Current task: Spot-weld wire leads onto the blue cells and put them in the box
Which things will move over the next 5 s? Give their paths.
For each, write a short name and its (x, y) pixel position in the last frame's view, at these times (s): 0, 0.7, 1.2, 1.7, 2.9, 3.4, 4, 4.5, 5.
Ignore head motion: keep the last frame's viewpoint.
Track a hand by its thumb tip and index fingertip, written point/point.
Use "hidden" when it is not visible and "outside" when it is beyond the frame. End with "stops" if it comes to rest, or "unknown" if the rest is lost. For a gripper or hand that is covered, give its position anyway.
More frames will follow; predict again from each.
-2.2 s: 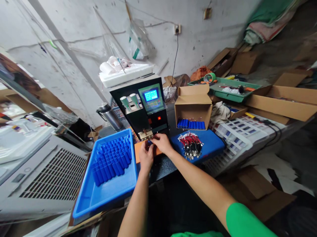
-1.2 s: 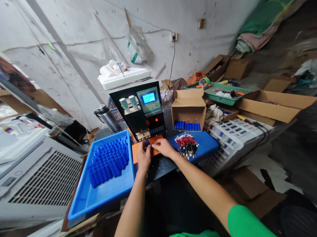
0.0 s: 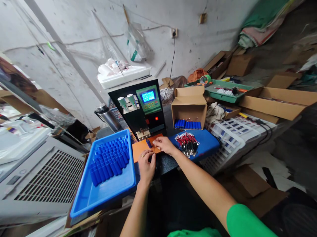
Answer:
red and black wire lead: (153, 147) (151, 150) (155, 144) (156, 140) (150, 139) stops
left hand: (155, 154)/(155, 154) (151, 151)/(153, 153) (154, 152)/(154, 143) (151, 144)/(150, 143) stops
right hand: (152, 142)/(155, 145) (151, 150)/(152, 151) (155, 140)/(157, 143) (156, 138)/(158, 141) (149, 138)/(150, 141) (146, 138)/(149, 141) (147, 138)/(149, 141) (147, 138)/(149, 140) (149, 139)/(151, 143)

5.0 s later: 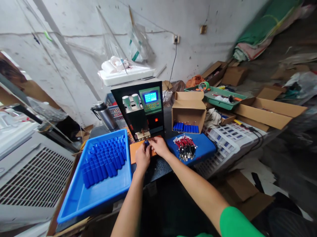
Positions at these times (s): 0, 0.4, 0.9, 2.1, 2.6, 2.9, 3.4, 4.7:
blue cylindrical battery cell: (146, 144) (146, 145) (150, 143) (185, 122) (197, 129) stops
red and black wire lead: hidden hidden hidden hidden hidden (184, 131) (181, 124) (179, 125)
right hand: (149, 140)/(150, 144) (150, 143)/(150, 138) (151, 144)/(148, 141) (181, 127)/(180, 122) (192, 130)/(191, 132) (185, 130)/(185, 130) (180, 121)/(179, 122) (180, 120)/(178, 121)

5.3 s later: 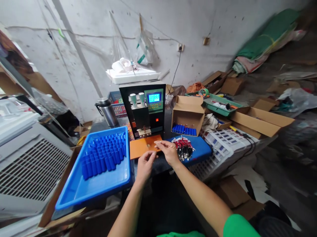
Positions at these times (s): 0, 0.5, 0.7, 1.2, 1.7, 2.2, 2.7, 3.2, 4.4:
blue cylindrical battery cell: hidden hidden hidden hidden hidden (112, 171) (116, 158) (146, 141) (145, 142)
red and black wire lead: (157, 147) (153, 152) (154, 153) (143, 161) (151, 149) (151, 148) (151, 144) (153, 143) (148, 138)
left hand: (156, 152)/(156, 154) (151, 157)/(152, 157) (150, 157)/(151, 158) (143, 163)/(144, 167) (112, 171)/(113, 161) (118, 169)/(114, 171) (124, 161)/(121, 161) (151, 142)/(149, 142) (147, 144)/(146, 139)
right hand: (157, 143)/(155, 142) (154, 149)/(152, 149) (154, 150)/(151, 151) (144, 161)/(144, 164) (150, 147)/(151, 149) (151, 146)/(151, 148) (153, 140)/(153, 142) (154, 139)/(154, 141) (147, 138)/(146, 139)

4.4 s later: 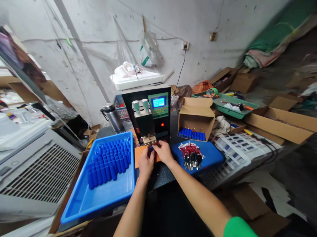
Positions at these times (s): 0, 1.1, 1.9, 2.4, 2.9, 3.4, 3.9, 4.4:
blue cylindrical battery cell: (151, 149) (150, 149) (151, 149) (154, 148) (154, 148) (156, 153) (152, 149) (152, 148)
red and black wire lead: (154, 144) (154, 145) (156, 149) (158, 153) (155, 155) (161, 149) (159, 146) (157, 144)
left hand: (153, 151)/(152, 145) (153, 151)/(151, 145) (153, 150)/(152, 146) (154, 158)/(154, 158) (154, 156)/(155, 158) (157, 156)/(157, 147) (157, 149)/(155, 150) (155, 150)/(154, 149)
right hand: (153, 144)/(152, 146) (153, 144)/(153, 146) (155, 148)/(157, 152) (158, 146)/(160, 152) (156, 153)/(156, 154) (162, 145)/(163, 148) (160, 144)/(161, 147) (158, 143)/(159, 146)

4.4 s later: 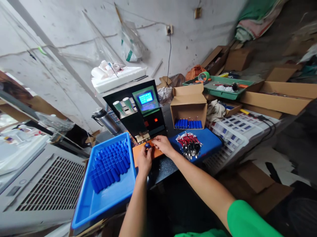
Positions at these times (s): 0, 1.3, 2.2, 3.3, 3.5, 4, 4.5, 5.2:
blue cylindrical battery cell: (147, 147) (145, 149) (144, 149) (193, 117) (190, 117) (195, 125) stops
red and black wire lead: hidden hidden hidden hidden hidden hidden (187, 131) (186, 124)
left hand: (151, 148)/(151, 146) (150, 148)/(150, 145) (150, 148)/(150, 146) (159, 144)/(158, 142) (159, 144)/(158, 142) (160, 145)/(158, 142) (159, 147)/(159, 144) (158, 147)/(159, 144)
right hand: (151, 140)/(154, 143) (148, 143)/(148, 144) (149, 143)/(148, 144) (185, 119)/(184, 115) (186, 119)/(185, 115) (191, 120)/(187, 116) (188, 129)/(186, 130) (184, 120)/(183, 120)

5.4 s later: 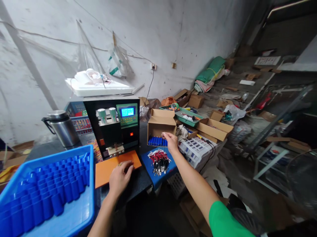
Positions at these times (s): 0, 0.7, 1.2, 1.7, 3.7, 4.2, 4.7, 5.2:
red and black wire lead: (163, 137) (131, 171) (126, 177) (130, 183) hidden (123, 158) stops
left hand: (132, 165)/(132, 162) (131, 177)/(134, 176) (127, 182)/(129, 182) (90, 199)/(88, 195) (122, 165)/(122, 160) stops
right hand: (163, 133)/(162, 133) (134, 162)/(133, 163) (129, 170)/(127, 172) (127, 184)/(129, 186) unknown

